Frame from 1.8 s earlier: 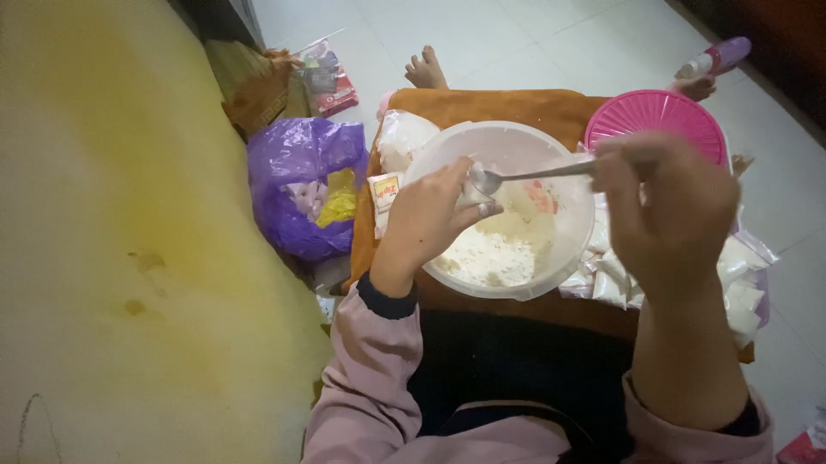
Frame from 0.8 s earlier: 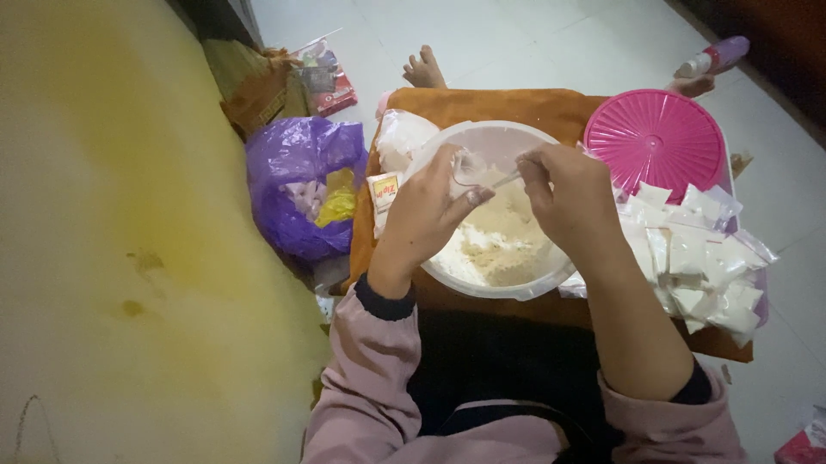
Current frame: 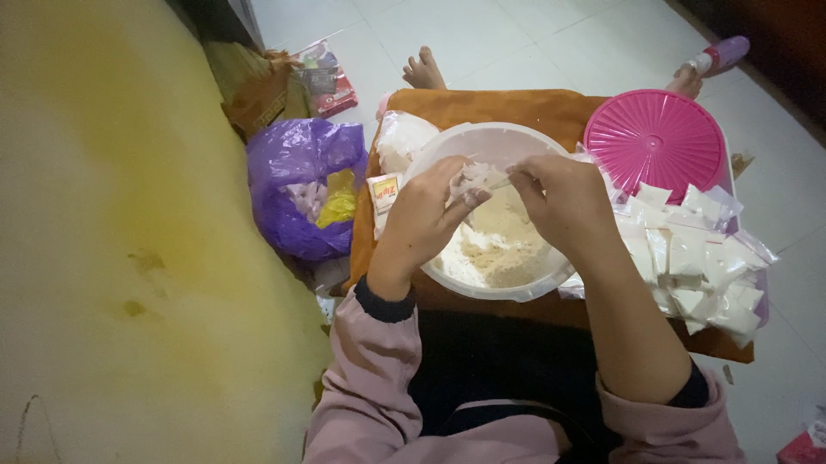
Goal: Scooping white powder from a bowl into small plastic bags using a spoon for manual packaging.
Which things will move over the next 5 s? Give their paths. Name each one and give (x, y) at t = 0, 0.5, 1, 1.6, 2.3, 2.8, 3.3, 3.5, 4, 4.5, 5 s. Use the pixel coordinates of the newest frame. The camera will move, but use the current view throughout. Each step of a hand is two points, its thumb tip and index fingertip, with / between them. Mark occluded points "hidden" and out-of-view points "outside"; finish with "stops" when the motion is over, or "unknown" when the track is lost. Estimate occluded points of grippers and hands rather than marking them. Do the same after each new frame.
long metal spoon: (506, 183) (499, 210) (499, 205) (579, 161) (607, 159) (612, 156) (551, 199) (586, 169) (538, 175) (505, 180) (500, 207)
left hand: (484, 191)/(475, 173) (487, 195)/(473, 180) (494, 200)/(464, 187) (492, 202)/(468, 179) (493, 208)/(467, 166) (495, 216)/(470, 179) (492, 201)/(468, 176) (482, 192)/(464, 168) (494, 201)/(471, 172) (494, 199)/(471, 172) (492, 196)/(469, 183)
right hand: (521, 176)/(515, 175) (517, 196)/(512, 198) (516, 177)/(515, 178) (655, 135)/(640, 130) (680, 137)/(667, 135) (692, 126)/(679, 127) (607, 197)/(618, 207) (696, 190)/(689, 176) (513, 176)/(521, 187) (519, 175)/(518, 181) (518, 187)/(516, 194)

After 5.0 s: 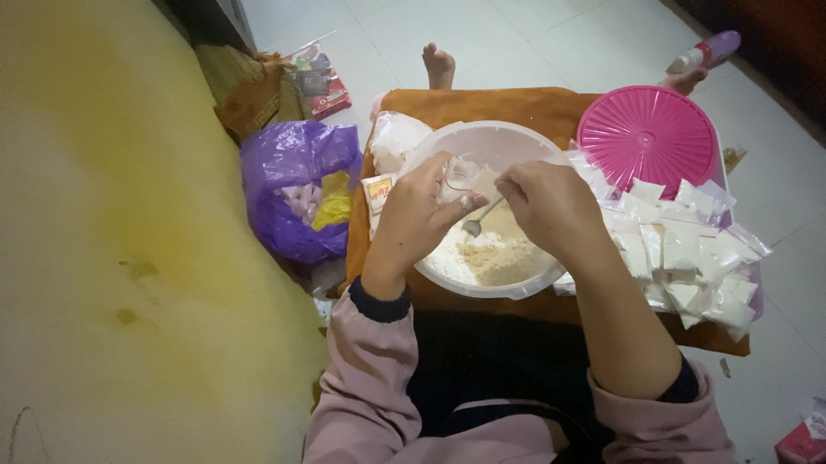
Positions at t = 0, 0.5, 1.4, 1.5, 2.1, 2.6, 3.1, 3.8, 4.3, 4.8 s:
long metal spoon: (493, 205) (491, 202) (526, 167) (547, 163) (599, 153) (579, 166) (541, 196) (507, 187) (504, 199) (503, 208)
left hand: (484, 194)/(461, 182) (484, 194)/(459, 180) (487, 192)/(460, 182) (481, 198)/(459, 180) (485, 213)/(459, 167) (487, 212)/(460, 167) (483, 204)/(458, 172) (484, 197)/(460, 167) (476, 183)/(465, 171) (487, 199)/(455, 192)
right hand: (510, 184)/(509, 192) (515, 174)/(511, 175) (576, 138)/(566, 144) (611, 138)/(600, 135) (689, 126)/(675, 124) (663, 131)/(649, 136) (588, 192)/(605, 200) (526, 163)/(526, 169) (517, 174)/(520, 175) (518, 182)/(519, 186)

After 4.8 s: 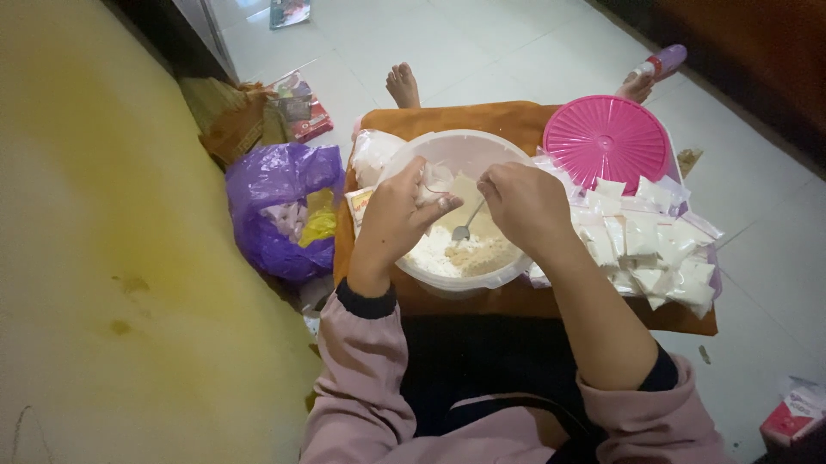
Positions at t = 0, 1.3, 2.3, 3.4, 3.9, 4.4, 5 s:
long metal spoon: (478, 209) (496, 185) (492, 199) (458, 197) (471, 210) (467, 213) (545, 174)
right hand: (489, 184)/(491, 188) (551, 149)/(538, 153) (545, 180)/(543, 182) (466, 186)/(468, 186) (480, 198)/(477, 195) (478, 190)/(479, 190) (595, 147)/(588, 146)

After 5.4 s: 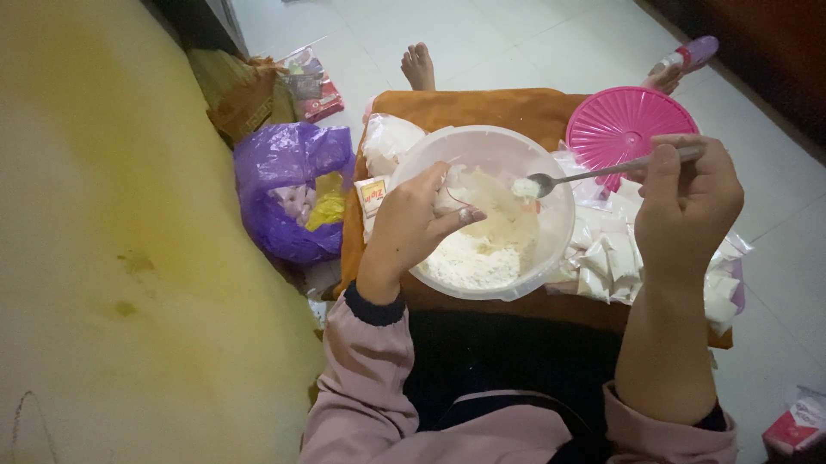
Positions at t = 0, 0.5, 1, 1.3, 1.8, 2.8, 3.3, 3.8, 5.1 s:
long metal spoon: (607, 170) (624, 161) (538, 181) (508, 198) (543, 194) (484, 191) (483, 198) (489, 201) (529, 191)
small clear zip bag: (457, 192) (462, 192) (459, 193) (450, 189) (451, 183) (445, 177) (449, 179) (449, 179) (449, 186)
left hand: (480, 214)/(454, 174) (482, 219)/(455, 170) (481, 218)/(455, 173) (479, 208)/(451, 177) (474, 196)/(452, 169) (458, 178)/(456, 167) (471, 193)/(447, 171) (476, 198)/(447, 176) (478, 203)/(448, 174)
right hand: (666, 145)/(656, 142) (709, 135)/(699, 134) (593, 162)/(582, 163) (550, 199)/(556, 196) (610, 210)/(611, 202) (501, 184)/(501, 178) (498, 193)/(498, 184) (509, 173)/(513, 176) (589, 182)/(585, 184)

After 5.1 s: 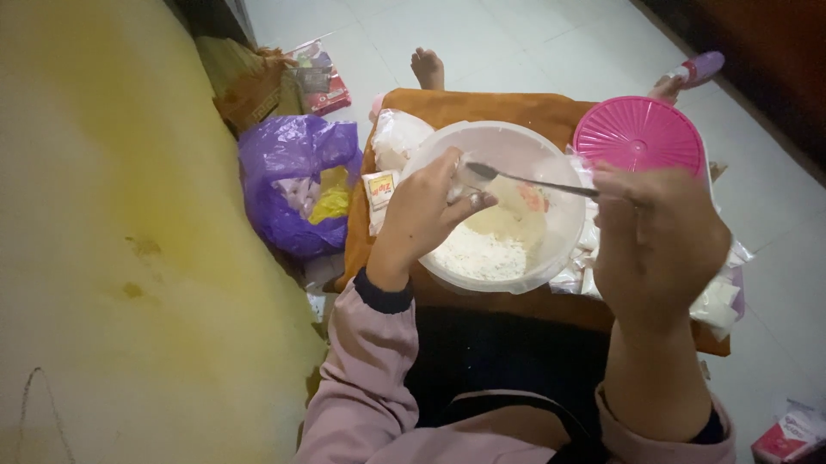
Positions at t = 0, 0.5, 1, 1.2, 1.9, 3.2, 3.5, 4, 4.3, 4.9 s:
long metal spoon: (549, 186) (544, 192) (526, 203) (522, 212) (561, 210) (491, 215) (501, 198) (576, 175) (615, 169) (619, 172)
left hand: (493, 198)/(464, 168) (494, 193)/(462, 176) (489, 195)/(460, 177) (487, 199)/(463, 171) (495, 209)/(462, 186) (492, 205)/(467, 178) (494, 207)/(467, 176) (492, 196)/(463, 167) (491, 204)/(466, 176) (493, 205)/(463, 181)
right hand: (607, 179)/(604, 180) (597, 190)/(602, 203) (575, 211)/(582, 230) (562, 228)/(567, 237) (613, 234)/(612, 245) (507, 198)/(505, 197) (516, 179)/(515, 185) (636, 159)/(628, 150) (693, 152)/(686, 147) (691, 150)/(682, 150)

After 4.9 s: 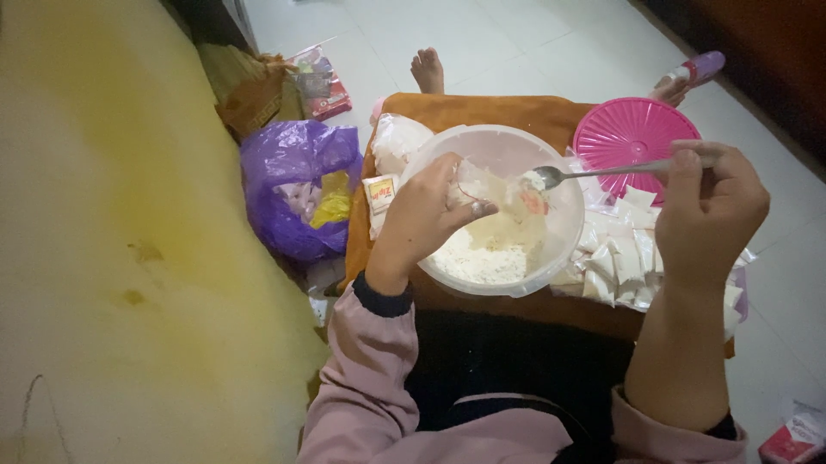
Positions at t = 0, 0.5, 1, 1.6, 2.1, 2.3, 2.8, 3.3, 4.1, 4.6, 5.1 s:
long metal spoon: (617, 170) (609, 152) (538, 194) (501, 199) hidden hidden hidden hidden hidden hidden hidden
small clear zip bag: (471, 184) (471, 185) (460, 175) (461, 174) (465, 170) (476, 176) (500, 173) (503, 181) (489, 186) (494, 181) (499, 183)
left hand: (491, 206)/(461, 183) (491, 210)/(464, 173) (486, 193)/(458, 152) (486, 186)/(459, 170) (481, 187)/(460, 170) (484, 190)/(466, 170) (504, 205)/(487, 165) (483, 169)/(482, 169) (481, 162)/(476, 168) (480, 158)/(479, 166) (485, 165)/(482, 171)
right hand: (688, 147)/(679, 148) (693, 126)/(682, 121) (592, 200)/(595, 204) (534, 195)/(522, 200) (511, 163)/(511, 157) (490, 189)/(497, 182) (509, 181)/(516, 181) (522, 171)/(520, 170) (508, 182)/(508, 182) (508, 182)/(518, 167) (515, 180)/(522, 163)

